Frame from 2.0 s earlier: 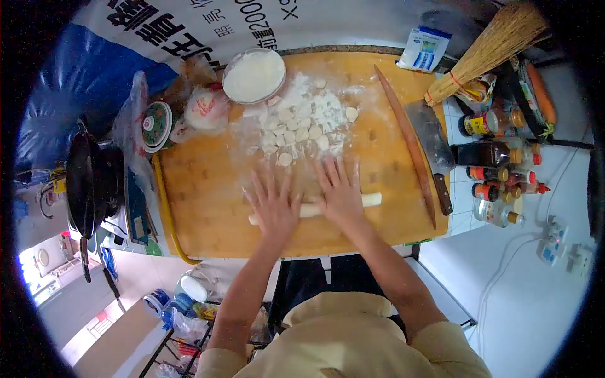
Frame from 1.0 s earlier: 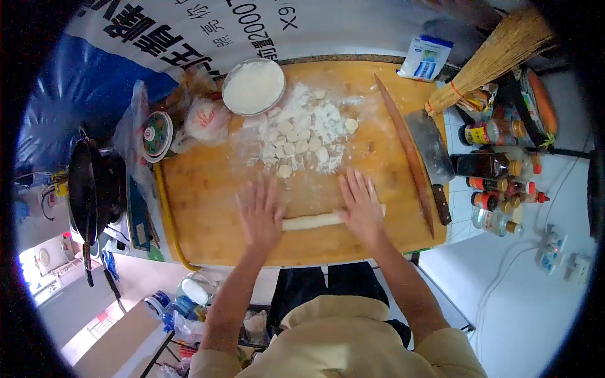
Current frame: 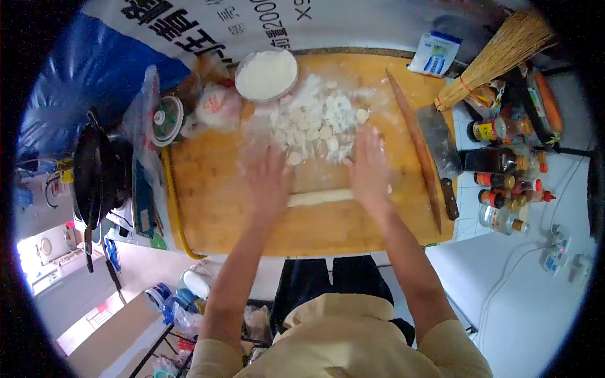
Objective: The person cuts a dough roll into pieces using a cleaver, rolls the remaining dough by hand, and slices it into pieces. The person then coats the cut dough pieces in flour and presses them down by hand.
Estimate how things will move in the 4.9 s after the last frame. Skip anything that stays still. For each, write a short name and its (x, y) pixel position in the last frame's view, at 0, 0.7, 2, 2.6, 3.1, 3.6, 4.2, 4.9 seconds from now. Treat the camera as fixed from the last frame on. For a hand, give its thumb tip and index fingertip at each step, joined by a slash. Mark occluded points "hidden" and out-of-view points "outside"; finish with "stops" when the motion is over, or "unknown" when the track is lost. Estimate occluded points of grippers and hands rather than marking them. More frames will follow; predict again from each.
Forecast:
long dough roll: (321, 197) (323, 216) (325, 221) (324, 213) (324, 206) (323, 203) (325, 220) (327, 201)
left hand: (285, 171)/(274, 145) (312, 214)/(313, 189) (320, 230)/(320, 204) (309, 216)/(305, 193) (294, 196)/(281, 173) (315, 207)/(308, 178) (303, 230)/(296, 205) (279, 187)/(265, 161)
right hand: (346, 158)/(361, 130) (330, 216)/(333, 185) (327, 224)/(331, 195) (347, 217)/(348, 186) (352, 199)/(363, 167) (305, 210)/(311, 176) (336, 226)/(340, 192) (358, 180)/(365, 147)

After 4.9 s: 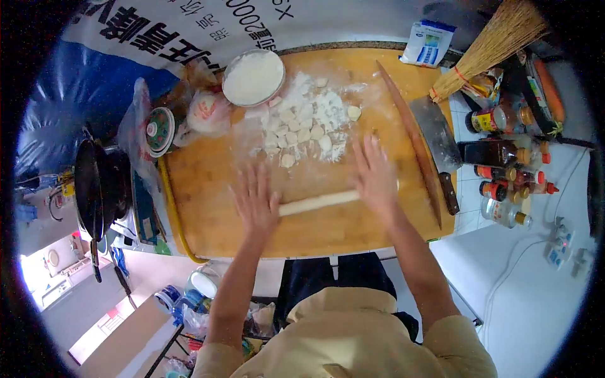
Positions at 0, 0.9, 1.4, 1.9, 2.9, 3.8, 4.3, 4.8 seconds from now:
long dough roll: (321, 201) (321, 206) (321, 228) (320, 222) (311, 215) (320, 229) (319, 206) (321, 210)
left hand: (274, 190)/(258, 165) (270, 195)/(253, 169) (318, 234)/(318, 210) (299, 219)/(294, 197) (265, 208)/(250, 184) (272, 239)/(263, 217) (259, 237)/(261, 221) (275, 228)/(271, 213)
right hand: (353, 179)/(358, 145) (362, 177)/(375, 147) (320, 236)/(322, 207) (339, 217)/(337, 189) (349, 199)/(356, 168) (363, 229)/(369, 199) (447, 192)/(459, 180) (447, 191)/(457, 180)

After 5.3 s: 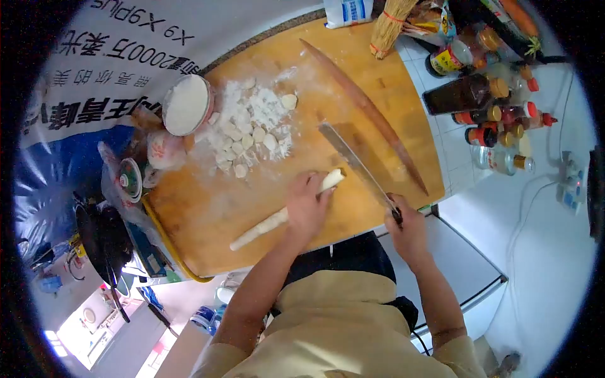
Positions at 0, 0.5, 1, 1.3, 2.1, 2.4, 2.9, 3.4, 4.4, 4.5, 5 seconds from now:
long dough roll: (283, 215) (281, 215) (281, 216) (283, 214) (270, 218) (265, 218) (265, 219) (266, 225) (254, 224) (253, 224) (256, 229)
cleaver with dark handle: (354, 164) (338, 173) (335, 183) (331, 182) (332, 167) (327, 183) (320, 176) (325, 191) (309, 188) (307, 189) (296, 179)
left hand: (331, 192)/(326, 173) (328, 187)/(322, 175) (327, 188)/(319, 177) (326, 189)/(318, 178) (308, 186)/(298, 177) (302, 182)/(296, 174) (302, 189)/(295, 175) (305, 206)/(299, 191) (290, 196)/(281, 188) (289, 196)/(281, 188) (292, 213)/(285, 198)
right hand: (385, 216)/(389, 199) (368, 220)/(370, 196) (376, 230)/(371, 214) (365, 233)/(369, 211) (359, 215)/(363, 201) (362, 221)/(362, 211) (356, 213)/(359, 204) (357, 237)/(361, 223) (344, 230)/(350, 223) (341, 229)/(347, 222) (329, 217)/(335, 214)

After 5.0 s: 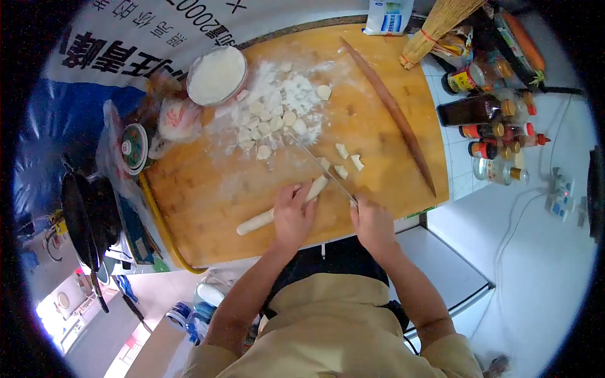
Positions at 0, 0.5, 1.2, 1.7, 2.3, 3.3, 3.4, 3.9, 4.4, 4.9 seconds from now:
long dough roll: (274, 215) (271, 218) (270, 201) (267, 210) (272, 216) (266, 208) (266, 208) (277, 217) (277, 219) (258, 215)
cleaver with dark handle: (321, 167) (325, 183) (310, 173) (304, 173) (314, 198) (306, 200) (302, 198) (301, 204) (298, 206) (274, 199)
left hand: (313, 201)/(309, 184) (312, 204)/(305, 189) (291, 190)/(285, 184) (293, 200)/(285, 188) (294, 210)/(287, 200) (279, 202)/(270, 196) (279, 205)/(270, 195) (284, 221)/(273, 211) (283, 222)/(273, 213) (261, 218)/(254, 212)
right hand: (353, 207)/(357, 205) (353, 224)/(357, 221) (342, 217)/(346, 212) (332, 214)/(338, 209) (346, 237)/(349, 232) (337, 241)/(344, 234) (334, 238)/(340, 232) (335, 242)/(339, 239) (331, 239)/(337, 234) (310, 232)/(318, 226)

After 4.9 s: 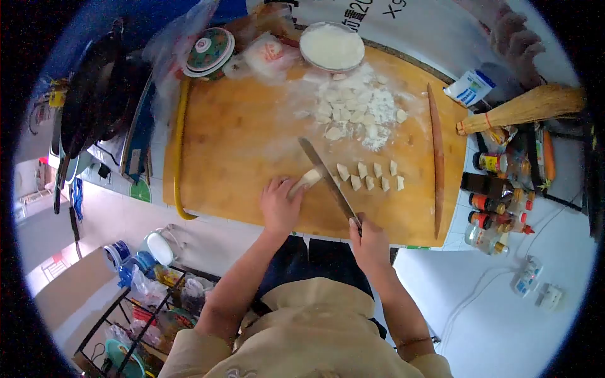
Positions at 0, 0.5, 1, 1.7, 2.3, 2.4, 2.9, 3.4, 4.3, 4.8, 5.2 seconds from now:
long dough roll: (299, 186) (298, 187) (297, 200) (285, 196) (281, 197) (282, 196) (286, 207) (287, 210) (274, 207) (278, 213) (280, 214)
cleaver with dark handle: (327, 179) (313, 172) (308, 179) (293, 164) (292, 179) (288, 173) (284, 179) (283, 184) (273, 191) (260, 181) (278, 204)
left hand: (301, 190)/(296, 182) (300, 191)/(296, 180) (300, 206)/(294, 192) (288, 203)/(280, 193) (286, 201)/(277, 192) (287, 202)/(277, 192) (289, 215)/(280, 204) (291, 217)/(280, 207) (275, 213)/(265, 212) (282, 222)/(272, 218) (284, 224)/(272, 219)
right hand: (350, 222)/(354, 220) (340, 212)/(345, 212) (338, 222)/(344, 221) (323, 201)/(328, 200) (325, 215)/(331, 212) (319, 210)/(325, 207) (320, 215)/(325, 215) (316, 218)/(324, 217) (311, 221)/(318, 220) (295, 212)/(304, 209) (317, 232)/(322, 229)

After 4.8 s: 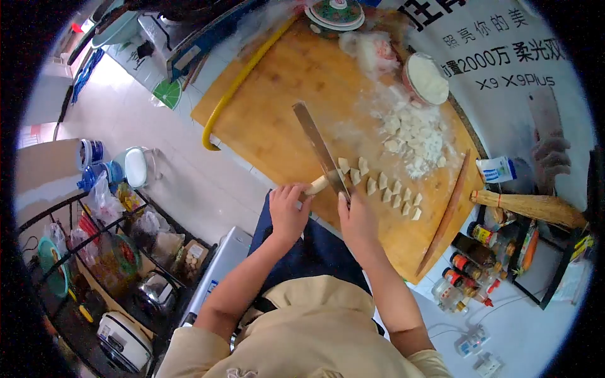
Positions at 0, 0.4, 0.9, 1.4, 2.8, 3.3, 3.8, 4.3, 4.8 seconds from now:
long dough roll: (314, 187) (314, 190) (310, 183) (305, 183) (305, 189) (301, 187) (302, 161) (387, 96) (384, 98)
cleaver with dark handle: (320, 148) (319, 178) (310, 154) (308, 175) (305, 178) (290, 162) (445, 204) (450, 255) (457, 235)
left hand: (311, 198)/(305, 189) (311, 200)/(305, 191) (302, 194)/(296, 187) (301, 189)/(294, 186) (301, 199)/(297, 188) (301, 196)/(294, 187) (300, 164)/(297, 156) (392, 104)/(388, 96) (387, 96)/(387, 92)
right hand: (341, 194)/(345, 195) (345, 222)/(349, 222) (331, 200)/(338, 202) (338, 216)/(342, 219) (332, 219)/(339, 224) (316, 206)/(324, 210) (427, 247)/(429, 239) (435, 281)/(434, 281) (447, 261)/(445, 260)

